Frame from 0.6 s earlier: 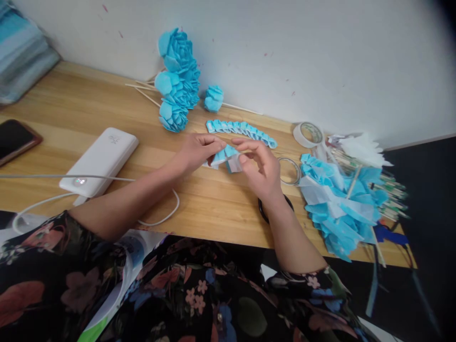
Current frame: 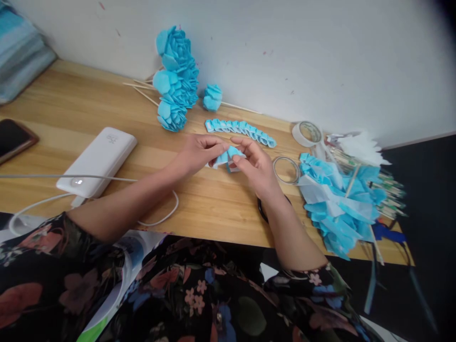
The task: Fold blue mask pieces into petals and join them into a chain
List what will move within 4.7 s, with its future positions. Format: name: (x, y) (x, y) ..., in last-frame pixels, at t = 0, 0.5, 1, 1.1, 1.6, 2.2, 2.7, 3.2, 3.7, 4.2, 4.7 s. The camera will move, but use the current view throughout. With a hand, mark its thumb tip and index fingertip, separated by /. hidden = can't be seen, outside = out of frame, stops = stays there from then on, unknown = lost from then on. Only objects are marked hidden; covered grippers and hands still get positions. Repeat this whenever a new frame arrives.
blue and white mask piece: (228, 158) (238, 156) (235, 148) (235, 147) (233, 148) (235, 150) (234, 151) stops
left hand: (230, 146)/(222, 160) (232, 160)/(227, 163) (232, 148)/(224, 155) (231, 148)/(225, 155) (228, 146)/(223, 154) (227, 151)/(223, 161) (228, 150)/(224, 159) (229, 152)/(223, 161) stops
right hand: (231, 156)/(230, 141) (241, 148)/(243, 135) (234, 155)/(237, 149) (235, 153)/(237, 152) (233, 155)/(234, 156) (234, 152)/(240, 156) (233, 156)/(239, 158) (233, 153)/(244, 149) (238, 147)/(237, 155) (235, 149)/(240, 156) (239, 146)/(246, 146)

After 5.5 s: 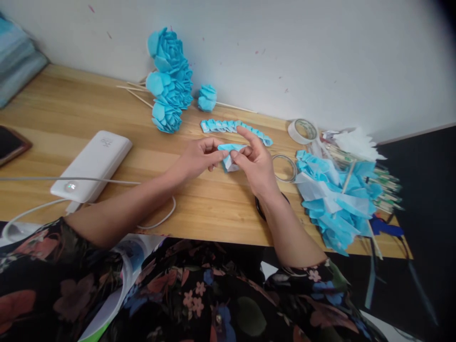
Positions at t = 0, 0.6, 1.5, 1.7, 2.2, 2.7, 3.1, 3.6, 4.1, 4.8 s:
blue and white mask piece: (230, 156) (229, 157) (229, 156) (226, 147) stops
left hand: (231, 155)/(224, 156) (223, 156)/(221, 159) (224, 154)/(220, 157) (222, 145)/(217, 148) (225, 144)/(217, 149) (224, 145)/(216, 151) (221, 142)/(214, 145) (227, 145)/(217, 150) stops
right hand: (228, 150)/(233, 130) (234, 150)/(234, 148) (239, 145)/(240, 128) (237, 149)/(239, 128) (222, 157)/(219, 153) (222, 157)/(220, 154) (228, 154)/(223, 153) (224, 155)/(221, 152) (225, 155)/(221, 151) (227, 154)/(227, 154)

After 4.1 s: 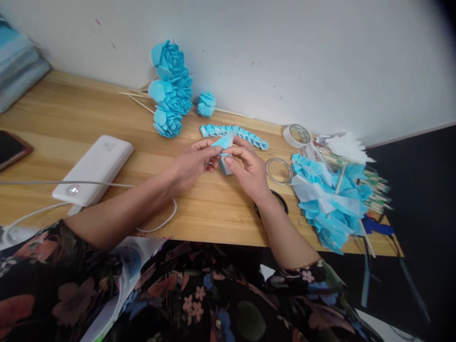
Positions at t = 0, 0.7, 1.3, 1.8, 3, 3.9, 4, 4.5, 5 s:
blue and white mask piece: (225, 149) (225, 151) (227, 152) (227, 152) (228, 152) (228, 157) stops
left hand: (225, 148)/(216, 152) (224, 149)/(216, 153) (226, 151)/(217, 154) (227, 152)/(215, 156) (226, 155)/(219, 160) (224, 163)/(218, 167) (224, 165)/(217, 169) (224, 165)/(220, 169) (227, 160)/(221, 164)
right hand: (224, 158)/(221, 155) (226, 157)/(226, 157) (226, 156)/(225, 145) (227, 155)/(227, 155) (227, 156)/(230, 159) (232, 157)/(231, 143) (229, 159)/(228, 146) (233, 157)/(230, 157) (236, 157)/(228, 157)

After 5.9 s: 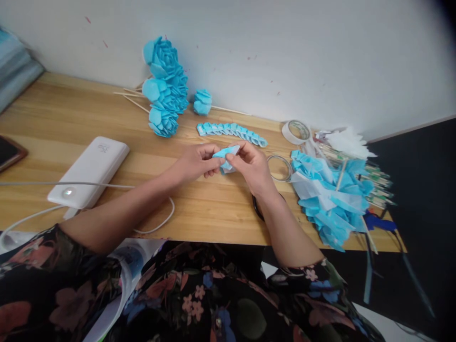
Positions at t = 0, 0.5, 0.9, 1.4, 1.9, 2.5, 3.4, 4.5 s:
left hand: (226, 163)/(218, 165) (223, 161)/(217, 164) (223, 158)/(218, 161) (226, 153)/(217, 158) (227, 152)/(217, 158) (225, 153)/(217, 157) stops
right hand: (224, 155)/(225, 151) (232, 153)/(227, 151) (234, 154)/(224, 151) (231, 157)/(218, 149) (229, 158)/(216, 149) (229, 159)/(215, 152) (231, 147)/(226, 160) (227, 155)/(226, 162)

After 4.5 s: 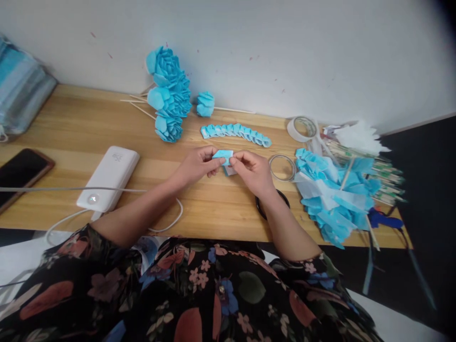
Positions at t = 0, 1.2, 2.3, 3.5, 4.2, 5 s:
small white tape backing strip: hidden hidden hidden (270, 174) (245, 171) (235, 178)
right hand: (230, 160)/(230, 166) (235, 157)/(237, 165) (272, 150)/(263, 145) (256, 162)/(248, 162) (245, 170)/(238, 164) (236, 179)/(223, 169)

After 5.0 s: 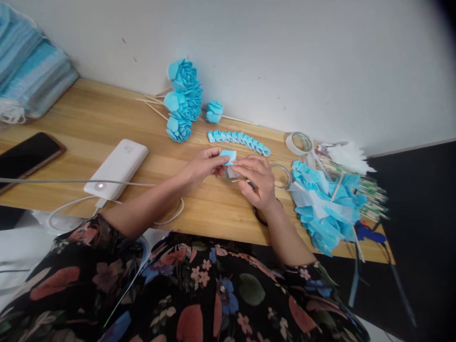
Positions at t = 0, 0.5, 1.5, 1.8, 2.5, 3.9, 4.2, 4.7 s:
small white tape backing strip: (237, 180) (239, 176) (242, 170) (243, 170) (252, 172) (250, 168) (254, 165) (250, 171)
right hand: (238, 180)/(227, 170) (240, 175)/(230, 167) (244, 171)/(234, 167) (245, 171)/(235, 169) (254, 173)/(239, 172) (252, 169)/(239, 169) (257, 166)/(244, 170) (252, 171)/(239, 172)

